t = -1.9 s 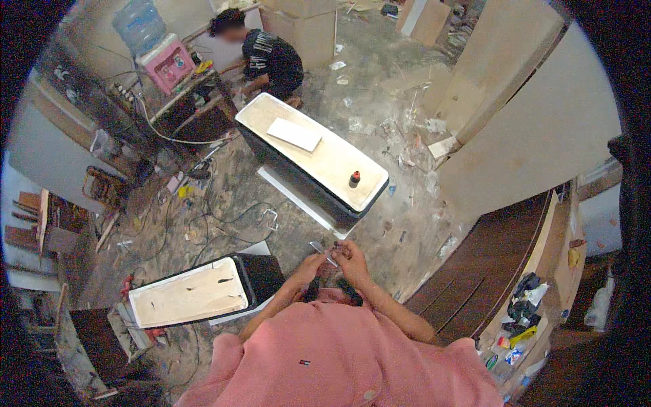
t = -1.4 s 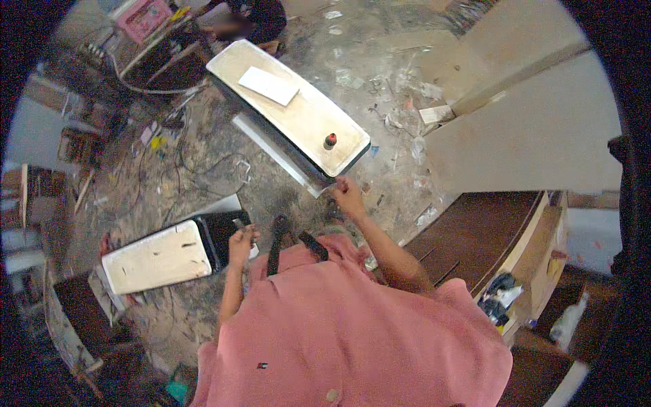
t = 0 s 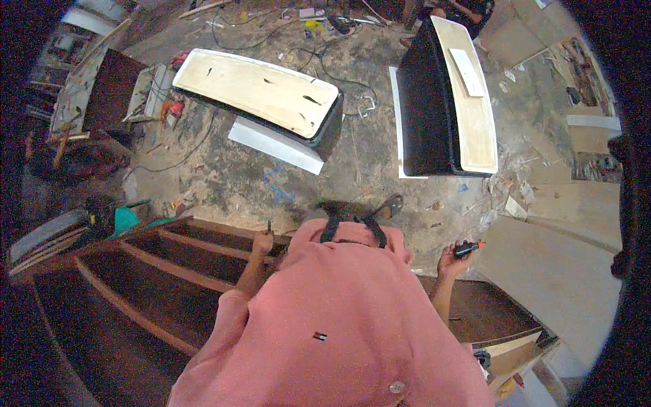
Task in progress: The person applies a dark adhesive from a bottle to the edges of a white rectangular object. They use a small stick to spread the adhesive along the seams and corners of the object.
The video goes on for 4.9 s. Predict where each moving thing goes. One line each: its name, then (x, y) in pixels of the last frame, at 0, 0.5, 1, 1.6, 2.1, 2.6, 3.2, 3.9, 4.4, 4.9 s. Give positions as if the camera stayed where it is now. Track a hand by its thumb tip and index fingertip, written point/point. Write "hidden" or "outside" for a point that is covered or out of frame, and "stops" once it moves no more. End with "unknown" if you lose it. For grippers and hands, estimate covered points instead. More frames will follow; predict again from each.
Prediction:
dark adhesive bottle with red cap: (466, 249) (503, 234) (479, 224) (449, 205) (474, 232) (483, 242) (489, 257) (477, 238) (486, 210) (493, 200)
thin metal spreading blade: (270, 227) (291, 208) (284, 217) (276, 227) (267, 230) (277, 204) (365, 179) (444, 142) (483, 124) (487, 122)
left hand: (272, 230)/(269, 234) (294, 214)/(292, 217) (276, 237)/(279, 241) (281, 231)/(280, 234) (271, 231)/(271, 236) (278, 210)/(277, 220) (373, 184)/(358, 190) (389, 126)/(380, 132) (483, 129)/(477, 127) (485, 126)/(482, 125)
right hand: (473, 249)/(468, 239) (508, 242)/(498, 238) (497, 233)/(483, 224) (474, 210)/(457, 202) (489, 237)/(471, 231) (485, 252)/(474, 242) (483, 268)/(480, 256) (464, 256)/(463, 245) (471, 218)/(470, 212) (480, 197)/(480, 197)

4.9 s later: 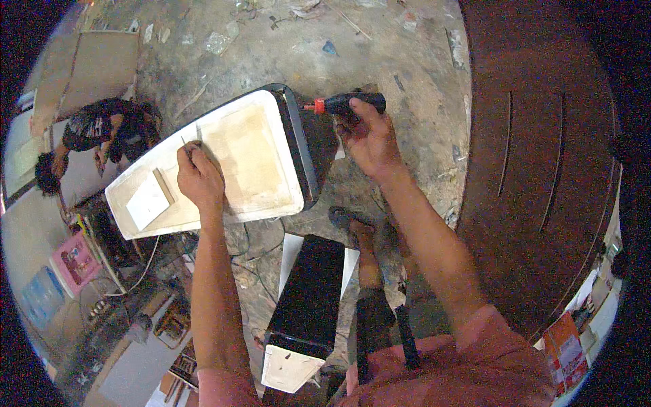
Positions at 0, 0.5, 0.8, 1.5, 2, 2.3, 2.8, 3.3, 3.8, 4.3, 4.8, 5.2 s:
dark adhesive bottle with red cap: (348, 104) (339, 100) (338, 100) (361, 91) (357, 99) (356, 95) (362, 103) (347, 114) (245, 181) stops
thin metal spreading blade: (185, 144) (186, 143) (187, 142) (189, 140) (187, 141) (186, 142) (183, 143) (181, 143) (178, 145) (244, 174) (340, 216) (358, 218)
left hand: (194, 148)/(198, 144) (195, 149)/(199, 145) (196, 150)/(200, 145) (198, 152)/(201, 147) (196, 151)/(199, 146) (195, 150)/(200, 146) (193, 150)/(199, 147) (193, 150)/(198, 147) (192, 147)/(197, 146) (277, 240)/(298, 246) (347, 229)/(368, 250) (352, 230)/(392, 238)
right hand: (349, 104)/(348, 98) (351, 100)/(342, 96) (350, 102)/(349, 87) (383, 90)/(364, 82) (383, 89)/(368, 85) (386, 95)/(370, 87) (389, 101)/(373, 92) (348, 141)/(349, 108) (252, 191)/(246, 158) (323, 234)/(317, 213) (354, 219)/(337, 223) (358, 207)/(333, 212)

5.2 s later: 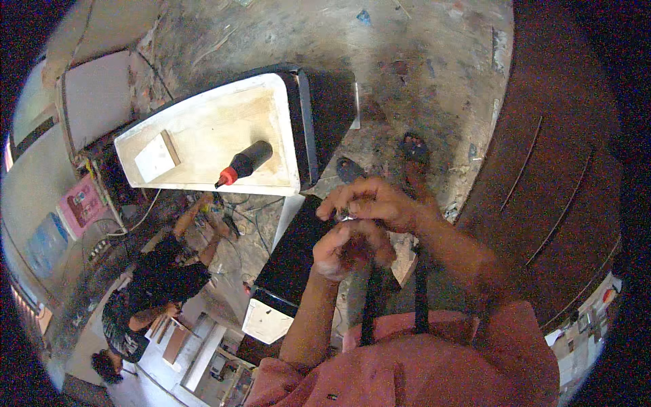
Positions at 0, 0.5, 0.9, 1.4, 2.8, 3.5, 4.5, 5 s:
thin metal spreading blade: (344, 216) (315, 101) (314, 109) (312, 125) (307, 90) (307, 92) (307, 106) (312, 106)
left hand: (336, 226)/(373, 239) (343, 269)/(342, 254) (350, 271)/(350, 264) (346, 271)/(347, 265) (347, 269)/(348, 264) stops
right hand: (345, 207)/(323, 203) (321, 108)/(320, 98) (322, 116)/(323, 111) (318, 124)/(323, 121) (315, 94)/(317, 91) (316, 98)/(317, 94) (319, 111)/(320, 105) (318, 109)/(319, 104)

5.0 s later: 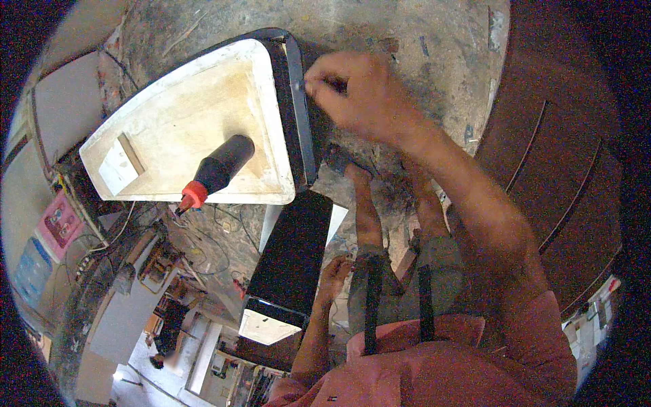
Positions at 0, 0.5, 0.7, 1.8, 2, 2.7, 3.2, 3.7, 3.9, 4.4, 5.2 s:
thin metal spreading blade: (304, 84) (298, 80) (324, 106) (373, 178) (361, 189) (327, 254) (309, 198) (302, 192) stops
left hand: (349, 265)/(350, 258) (351, 259)/(352, 252) (358, 245)/(356, 237) (326, 220)/(332, 225) (338, 231)/(332, 215) (312, 238)/(313, 242) (275, 268)/(279, 272) (303, 270)/(307, 277) (300, 270)/(304, 278) (302, 264)/(311, 270) (302, 261)/(310, 267)
right hand: (313, 88)/(312, 82) (310, 82)/(312, 79) (337, 111)/(339, 106) (386, 186)/(381, 176) (375, 195)/(368, 184) (340, 274)/(339, 262) (311, 204)/(317, 201) (299, 205)/(308, 204) stops

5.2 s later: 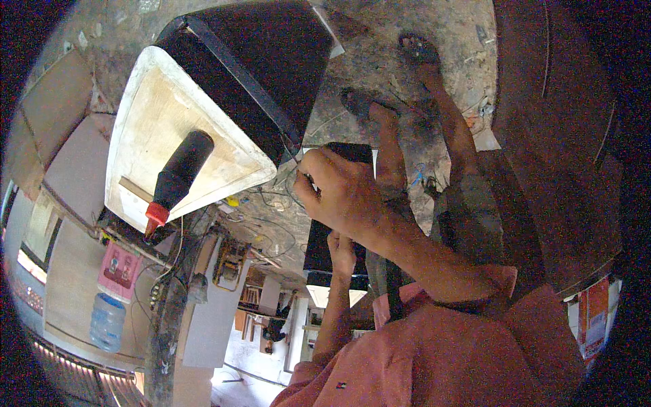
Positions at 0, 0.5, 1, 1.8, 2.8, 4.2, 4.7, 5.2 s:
thin metal spreading blade: (294, 158) (297, 151) (295, 151) (294, 152) (298, 155) (291, 146) (300, 155) (312, 148)
right hand: (303, 175)/(310, 171) (299, 171)/(310, 162) (307, 169)/(315, 165) (304, 171)/(312, 168) (306, 175)/(312, 169) (307, 168)/(315, 167) (309, 172)/(318, 169) (320, 156)/(323, 150)

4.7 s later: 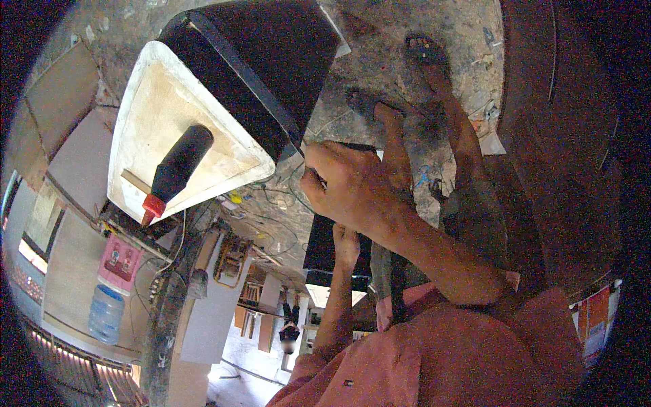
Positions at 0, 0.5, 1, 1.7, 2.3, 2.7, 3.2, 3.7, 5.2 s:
thin metal spreading blade: (300, 151) (312, 144) (310, 133) (306, 140) (333, 122) (330, 47) (223, 61) (224, 68) (212, 31)
left hand: (351, 214)/(359, 221) (354, 217)/(359, 224) (344, 214)/(337, 218) (322, 195)/(319, 187) (302, 164)/(305, 164) (299, 154)/(307, 154) (208, 229)/(206, 222) (157, 175)/(157, 170) (153, 177)/(155, 168)
right hand: (309, 168)/(318, 165) (320, 152)/(323, 146) (332, 147)/(331, 140) (329, 149)/(331, 145) (352, 132)/(351, 121) (356, 60)/(350, 47) (239, 76)/(247, 68) (240, 78)/(250, 82) (230, 45)/(236, 37)

